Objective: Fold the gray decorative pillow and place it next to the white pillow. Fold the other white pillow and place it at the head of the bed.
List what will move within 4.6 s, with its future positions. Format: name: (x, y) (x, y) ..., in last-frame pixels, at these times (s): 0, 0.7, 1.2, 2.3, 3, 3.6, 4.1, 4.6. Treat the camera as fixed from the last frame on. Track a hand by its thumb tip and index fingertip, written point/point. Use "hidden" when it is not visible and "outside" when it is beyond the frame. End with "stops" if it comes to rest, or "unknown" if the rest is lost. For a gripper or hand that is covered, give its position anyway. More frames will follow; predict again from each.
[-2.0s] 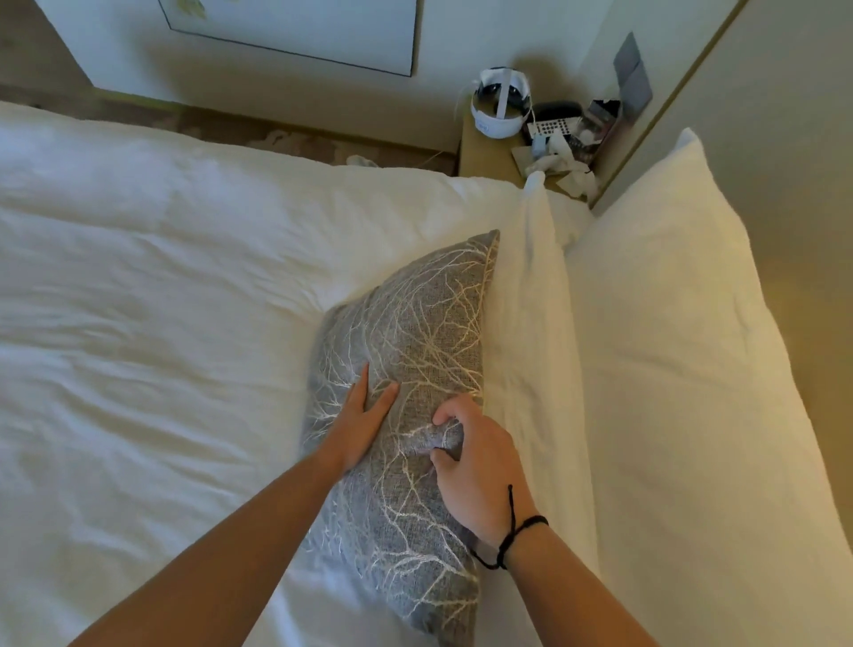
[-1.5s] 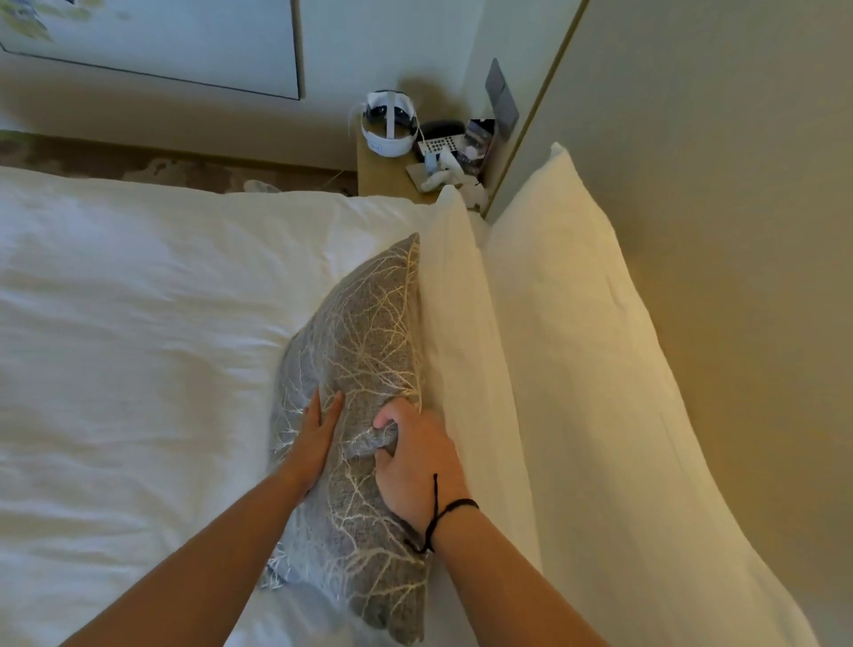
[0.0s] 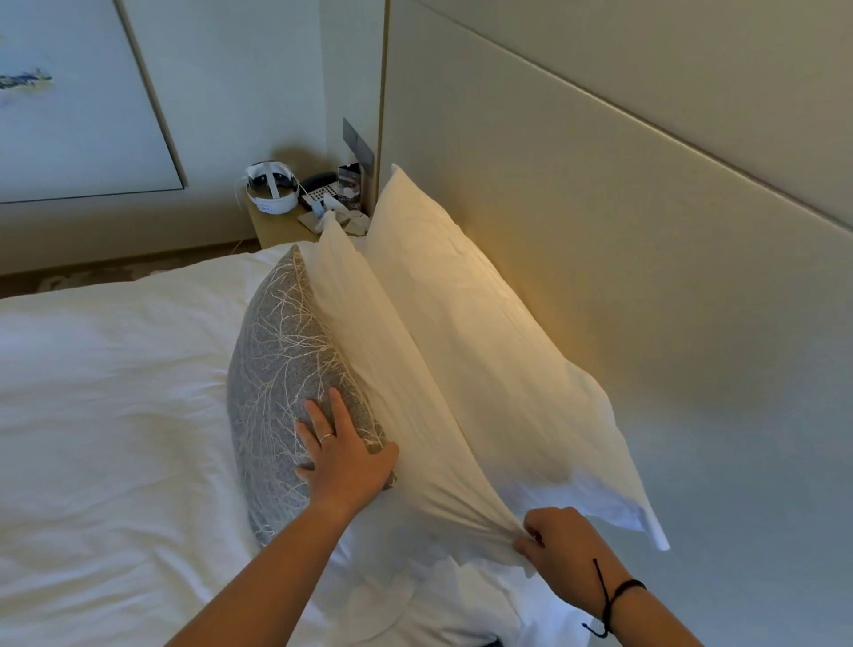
gray branch-patterned pillow: (291, 380) (324, 408) (336, 424) hidden hidden hidden hidden hidden
large white pillow: (493, 354) (475, 363) (464, 357) hidden hidden hidden hidden hidden
left hand: (391, 442)/(328, 390) (402, 479)/(345, 420) (424, 529)/(367, 472) outside unknown
right hand: (512, 536)/(541, 550) (666, 528)/(668, 541) (665, 528)/(689, 565) outside unknown

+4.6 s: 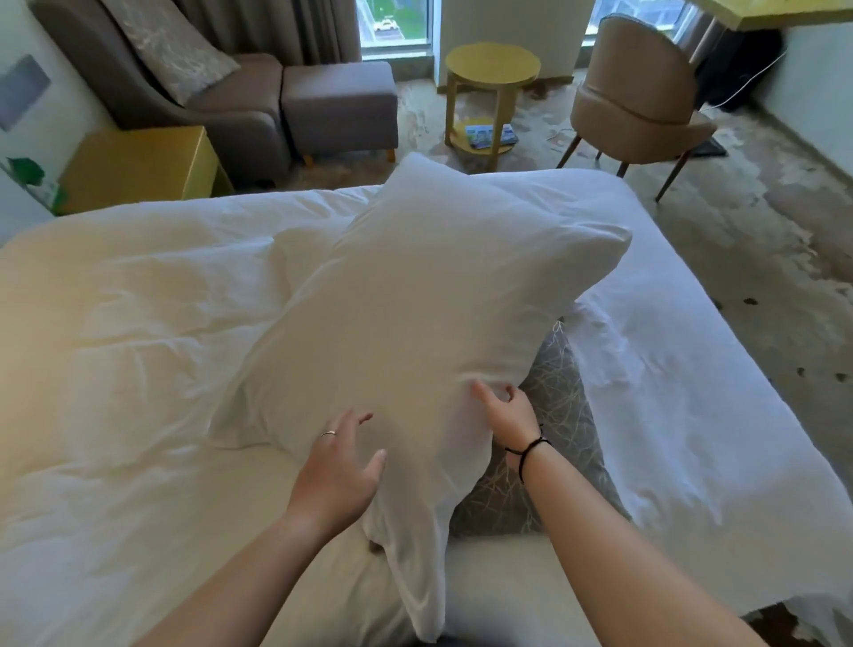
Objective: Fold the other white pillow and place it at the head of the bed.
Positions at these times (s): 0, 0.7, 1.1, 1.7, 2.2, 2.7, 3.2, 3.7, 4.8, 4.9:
large white pillow: (413, 334) (431, 313) (405, 293) (435, 330) (434, 337) (422, 327) (413, 330) (286, 451) outside outside
left hand: (381, 450)/(369, 414) (437, 457)/(414, 402) (358, 409)/(344, 366) (360, 454)/(341, 422) (398, 487)/(370, 431) (385, 494)/(365, 434) (349, 494)/(323, 437) (130, 529)/(81, 503) outside outside
right hand: (473, 380)/(505, 384) (468, 386)/(467, 389) (357, 377)/(358, 398) (452, 451)/(413, 411) (473, 458)/(424, 406) (445, 410)/(434, 409) (424, 415)/(419, 419) (209, 451)/(212, 451) outside outside

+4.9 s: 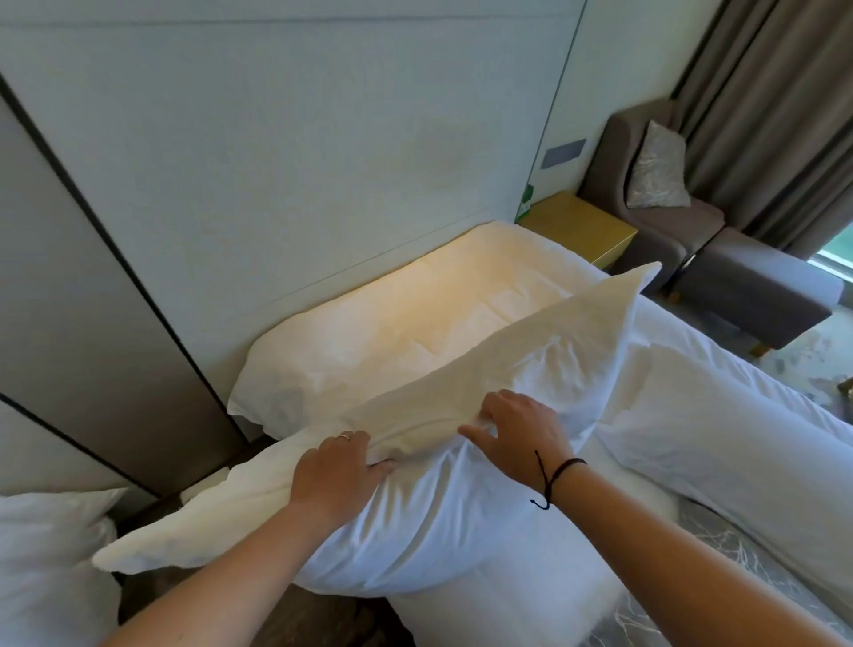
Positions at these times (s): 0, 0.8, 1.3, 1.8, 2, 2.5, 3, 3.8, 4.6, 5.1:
large white pillow: (426, 460) (424, 439) (411, 387) (405, 271) (424, 264) (415, 270) (402, 269) (399, 253) stops
small white pillow: (740, 447) (740, 447) (740, 447) (740, 447) (740, 447) (740, 447) (740, 447) (740, 447) (764, 373) (730, 332)
left hand: (395, 458)/(365, 452) (381, 404)/(349, 411) (388, 257)/(364, 274) (376, 162)/(365, 161) (350, 244)/(335, 214) (328, 201)/(310, 204) (368, 223)/(367, 201) (544, 372)/(547, 368) (565, 402)/(569, 397) (626, 406)/(666, 364)
right hand: (460, 424)/(486, 424) (456, 381)/(470, 381) (482, 279)/(487, 285) (434, 155)/(443, 150) (361, 218)/(400, 223) (368, 222)/(395, 216) (410, 265)/(437, 268) (618, 433)/(611, 443) (637, 453)/(635, 456) (640, 400)/(651, 416)

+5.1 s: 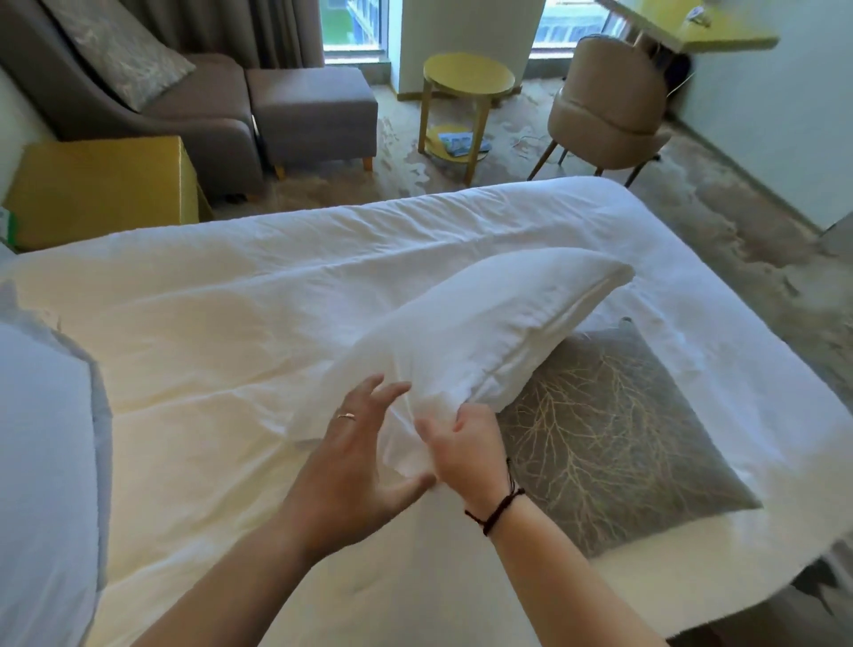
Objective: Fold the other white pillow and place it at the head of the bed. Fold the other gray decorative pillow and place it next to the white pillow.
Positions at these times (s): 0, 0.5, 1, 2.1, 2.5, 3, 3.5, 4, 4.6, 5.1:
small white pillow: (460, 340) (438, 410) (438, 404) (294, 414) (159, 462) (136, 476) (125, 477) (89, 488) stops
left hand: (434, 482)/(410, 384) (282, 588)/(315, 539) (276, 607)/(286, 541) outside outside outside outside (210, 609)/(197, 581) (429, 569)/(423, 547) (410, 559)/(404, 544)
right hand: (420, 423)/(453, 444) (406, 512)/(398, 447) (445, 427)/(414, 371) (282, 371)/(300, 378) (38, 410)/(51, 412) outside/(40, 477) outside/(22, 535) (370, 542)/(394, 491) (523, 539)/(579, 492) (574, 511)/(570, 509)

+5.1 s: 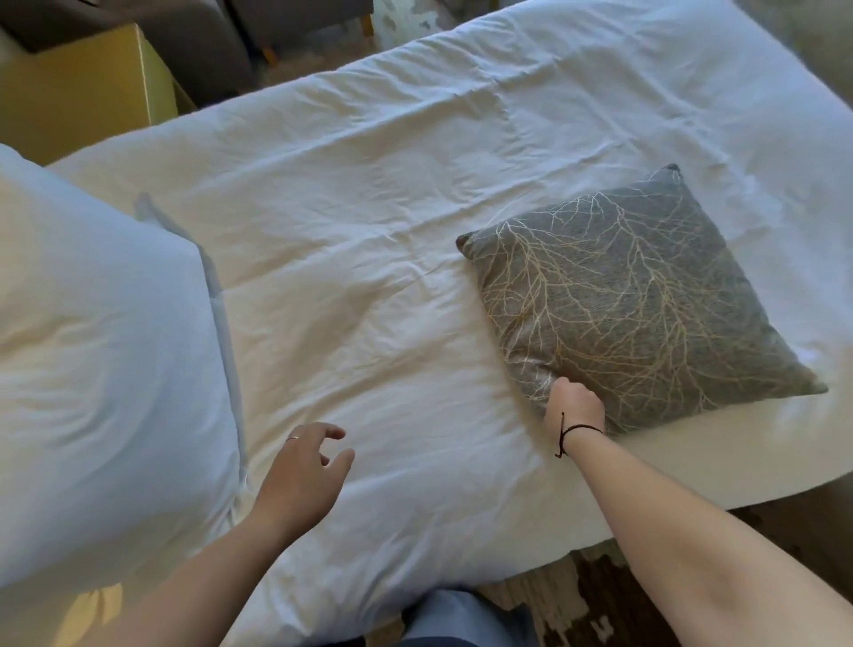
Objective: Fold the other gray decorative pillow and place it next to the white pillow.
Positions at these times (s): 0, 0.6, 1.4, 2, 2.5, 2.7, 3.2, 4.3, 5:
large white pillow: (11, 157) (11, 157) (11, 157) (11, 157) (11, 157) (11, 157) (11, 157) outside outside
small white pillow: (107, 380) (107, 380) (107, 380) (107, 380) (112, 410) (102, 408) (108, 393) (45, 349) (45, 349)
gray branch-patterned pillow: (626, 307) (382, 351) (119, 518) outside outside outside outside outside outside
left hand: (350, 448)/(346, 435) (270, 309)/(281, 311) (157, 496)/(136, 503) outside outside outside outside outside outside
right hand: (564, 399)/(561, 397) (281, 382)/(296, 362) (280, 352)/(271, 317) outside outside outside outside outside outside

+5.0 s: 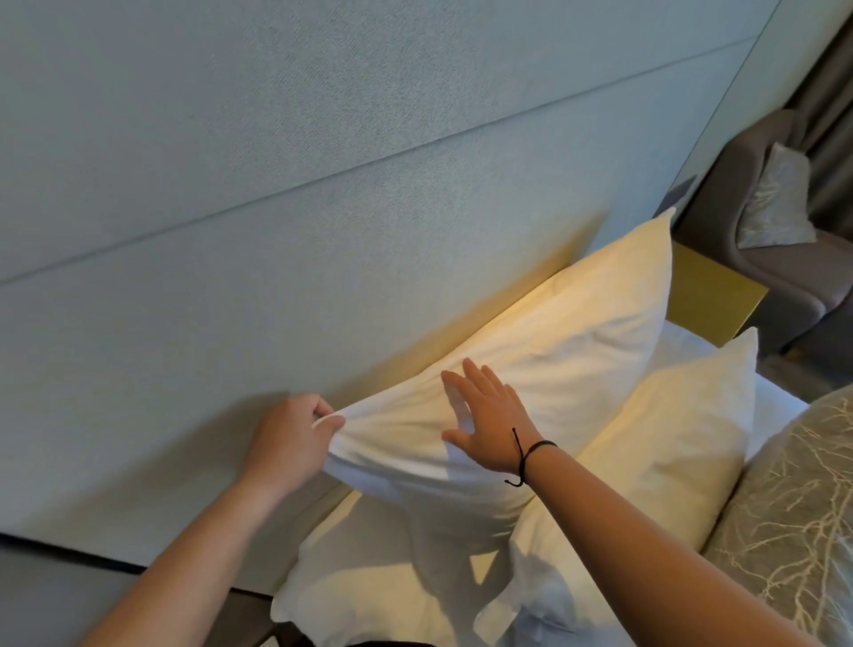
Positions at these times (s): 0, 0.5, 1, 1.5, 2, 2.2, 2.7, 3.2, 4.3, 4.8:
large white pillow: (520, 380) (518, 382) (547, 363) (538, 362) (540, 363) (543, 363) (535, 371) (536, 387) (565, 406) (565, 406)
small white pillow: (646, 474) (646, 474) (646, 474) (646, 474) (646, 474) (646, 474) (646, 474) (646, 474) (629, 487) (608, 491)
left hand: (338, 416)/(327, 430) (421, 380)/(415, 381) (532, 317)/(515, 336) (561, 262)/(557, 264) (537, 288)/(533, 282) (498, 332)/(490, 319) (438, 433)/(396, 418) (427, 372)/(393, 381) (615, 473)/(589, 496) (587, 491)/(567, 514)
right hand: (443, 428)/(445, 369) (499, 412)/(524, 370) (561, 395)/(587, 376) (558, 360)/(599, 371) (528, 372)/(567, 367) (521, 375)/(560, 363) (493, 398)/(534, 376) (500, 439)/(539, 397) (614, 544)/(651, 536) (607, 528)/(644, 521)

